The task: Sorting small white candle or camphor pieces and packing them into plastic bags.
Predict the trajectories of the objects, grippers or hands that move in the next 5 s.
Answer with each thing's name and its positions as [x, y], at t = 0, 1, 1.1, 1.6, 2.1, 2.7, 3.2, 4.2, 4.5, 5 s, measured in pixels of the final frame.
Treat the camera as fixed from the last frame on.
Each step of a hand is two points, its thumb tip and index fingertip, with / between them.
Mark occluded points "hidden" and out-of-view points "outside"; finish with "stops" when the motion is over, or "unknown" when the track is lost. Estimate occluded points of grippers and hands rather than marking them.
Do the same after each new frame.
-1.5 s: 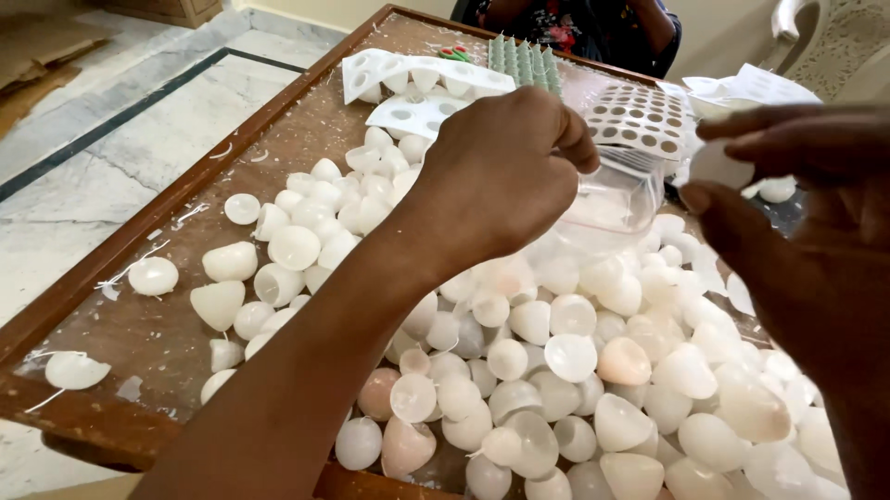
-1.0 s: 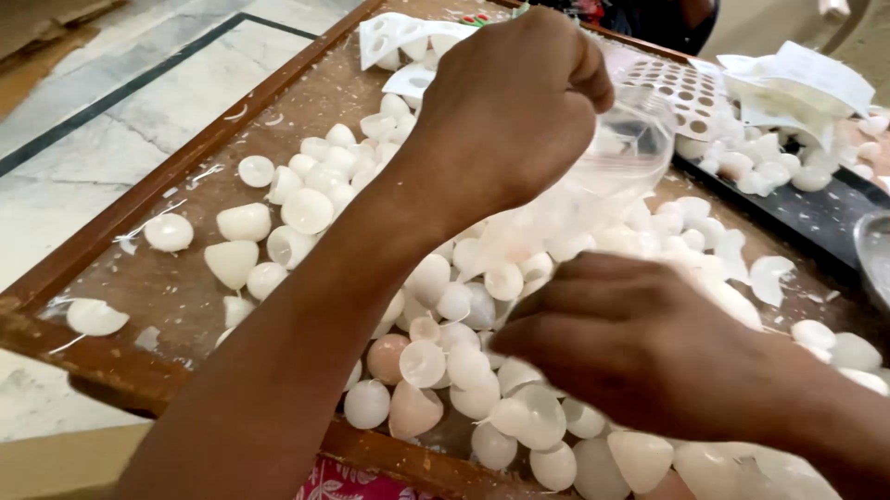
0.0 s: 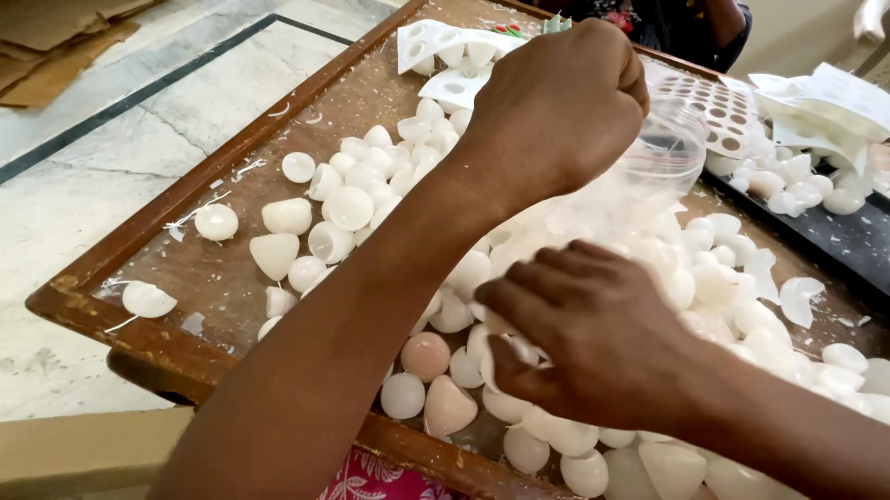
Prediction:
clear zip bag with red seal line: [626, 181] [619, 195] [616, 194] [612, 199] [604, 202] [586, 204] [590, 200] [595, 217] [607, 216] [616, 228]
left hand: [615, 104]/[625, 125] [614, 101]/[613, 116] [614, 103]/[613, 118] [609, 128]/[603, 150] [612, 111]/[628, 130] [572, 132]/[569, 148] [573, 135]/[594, 149] [579, 155]/[611, 155] [577, 154]/[608, 162] [608, 158]/[642, 159]
right hand: [504, 330]/[495, 293] [555, 460]/[527, 418] [557, 465]/[530, 424] [703, 188]/[764, 135] [611, 471]/[598, 444] [756, 359]/[743, 342] [710, 351]/[691, 299] [665, 420]/[659, 402] [647, 444]/[647, 422] [750, 249]/[755, 199]

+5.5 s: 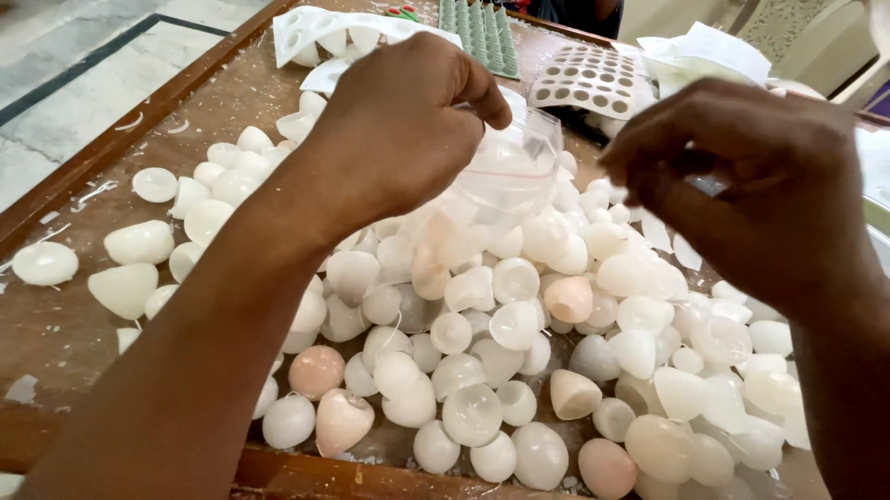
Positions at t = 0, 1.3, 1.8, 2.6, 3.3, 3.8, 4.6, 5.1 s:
clear zip bag with red seal line: [487, 194] [482, 191] [503, 201] [511, 227] [506, 260] [492, 231] [504, 242] [468, 196]
left hand: [451, 133]/[475, 145] [448, 132]/[490, 121] [479, 143]/[514, 131] [507, 167]/[533, 165] [513, 192]/[549, 185] [460, 157]/[491, 159] [484, 171]/[514, 169] [432, 105]/[464, 99]
right hand: [612, 172]/[613, 171] [569, 327]/[563, 315] [683, 233]/[681, 206] [612, 191]/[621, 154] [575, 250]/[549, 239] [589, 291]/[602, 300] [615, 233]/[627, 215] [538, 333]/[523, 294]

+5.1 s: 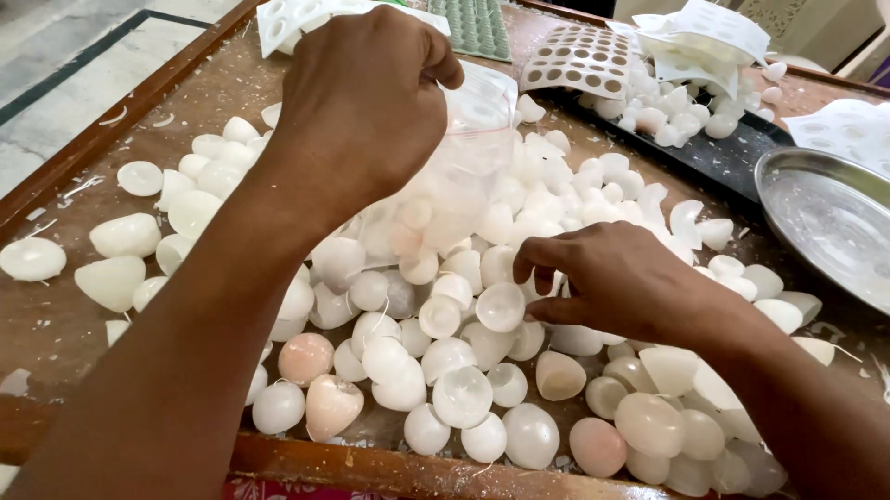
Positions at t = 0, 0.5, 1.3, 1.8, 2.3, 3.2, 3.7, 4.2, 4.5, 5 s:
clear zip bag with red seal line: [452, 181] [493, 196] [514, 216] [590, 160] [557, 220] [542, 223] [534, 197] [522, 184] [521, 186] [523, 193]
left hand: [410, 88]/[443, 81] [466, 133]/[493, 108] [490, 150]/[522, 127] [534, 118]/[564, 126] [525, 161]/[494, 148] [517, 175]/[526, 164] [464, 138]/[502, 122] [456, 123]/[497, 107] [455, 121]/[492, 109] [456, 132]/[495, 119]
right hand: [529, 317]/[514, 278] [596, 217]/[608, 178] [635, 149]/[633, 122] [636, 150]/[648, 133] [652, 191]/[668, 168] [606, 172]/[611, 160] [705, 232]/[684, 179] [712, 190]/[655, 178] [730, 186]/[727, 166] [647, 272]/[630, 250]

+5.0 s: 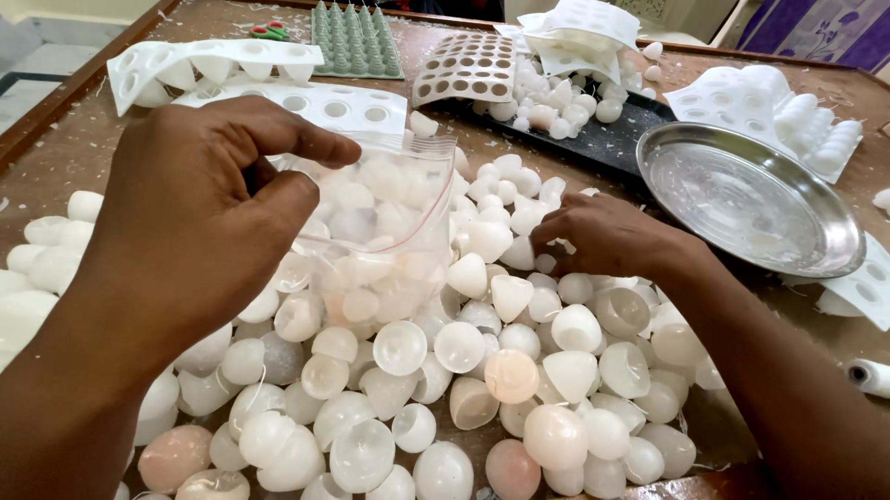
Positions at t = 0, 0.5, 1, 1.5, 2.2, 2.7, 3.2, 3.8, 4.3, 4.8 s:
clear zip bag with red seal line: [382, 236] [436, 241] [335, 214] [347, 210] [347, 217] [288, 197] [307, 220] [269, 192] [273, 184] [281, 188]
small white wax piece: [559, 249] [597, 127] hidden hidden hidden hidden hidden hidden hidden hidden
left hand: [290, 186]/[336, 164] [371, 216]/[409, 179] [265, 169]/[307, 133] [271, 174]/[316, 140] [274, 163]/[321, 122] [203, 136]/[254, 83] [248, 152]/[286, 103] [205, 121]/[242, 74] [201, 120]/[247, 62] [204, 125]/[251, 67]
right hand: [553, 278]/[535, 258] [588, 144]/[602, 71] [493, 220]/[485, 213] [502, 208]/[490, 191] [464, 295]/[433, 243] [490, 226]/[476, 222] [470, 242]/[454, 221] [437, 193]/[421, 201] [491, 236]/[499, 222] [482, 259]/[463, 240]

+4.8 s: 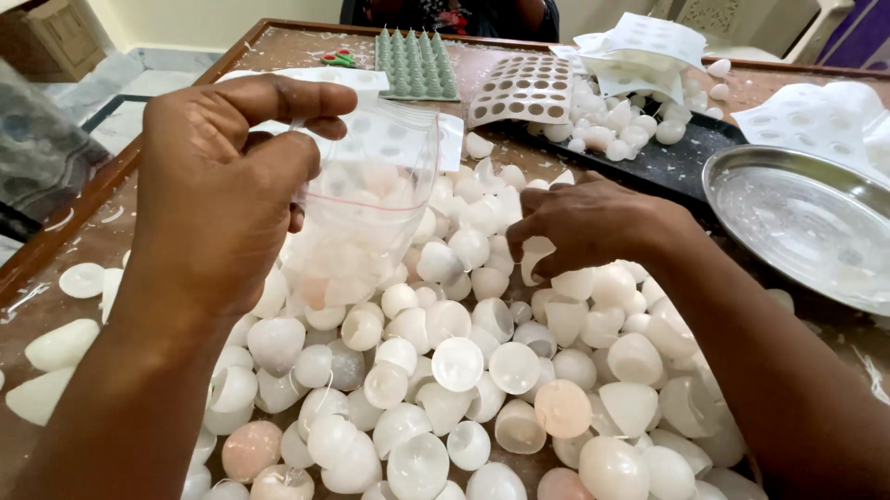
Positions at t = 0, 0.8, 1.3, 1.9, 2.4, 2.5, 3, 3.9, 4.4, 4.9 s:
clear zip bag with red seal line: [362, 208] [381, 217] [355, 222] [401, 306] [379, 219] [377, 225] [388, 256] [431, 208] [731, 222] [864, 229]
left hand: [304, 151]/[346, 100] [341, 152]/[386, 108] [357, 152]/[391, 113] [421, 251]/[366, 231] [369, 166]/[348, 141] [347, 144]/[334, 124] [424, 190]/[409, 165] [408, 135]/[365, 144] [330, 89]/[310, 104] [360, 118]/[333, 127]
right hand: [535, 282]/[517, 261] [561, 275]/[545, 264] [508, 152]/[511, 105] [541, 189]/[547, 170] [558, 168]/[554, 136] [537, 168]/[530, 125] [476, 185]/[476, 167] [541, 137]/[560, 135] unknown

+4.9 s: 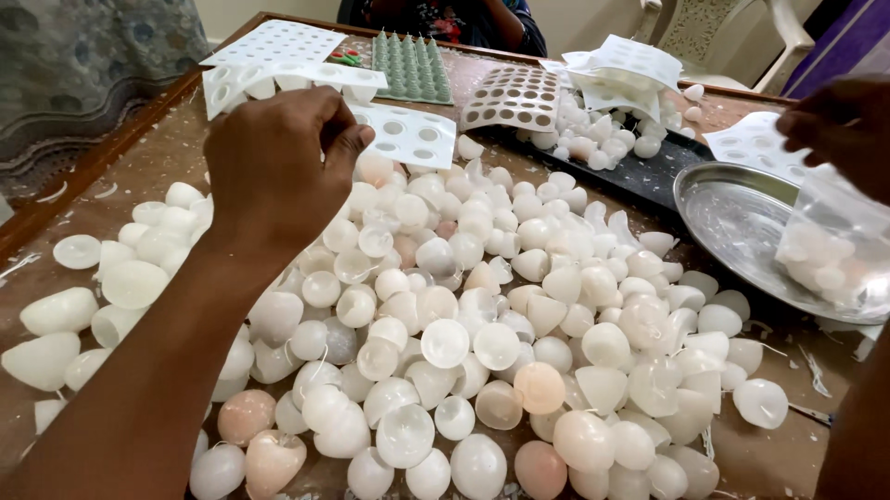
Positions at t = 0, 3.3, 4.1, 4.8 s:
clear zip bag with red seal line: [832, 243] [786, 254] stops
second clear zip bag: hidden outside [442, 227] [403, 214]
left hand: [367, 124]/[340, 132] [496, 300]/[500, 285] [439, 178]/[425, 186] [415, 119]/[390, 125]
right hand: [811, 146]/[810, 144] outside [470, 185]/[474, 146] [466, 238]/[466, 221]

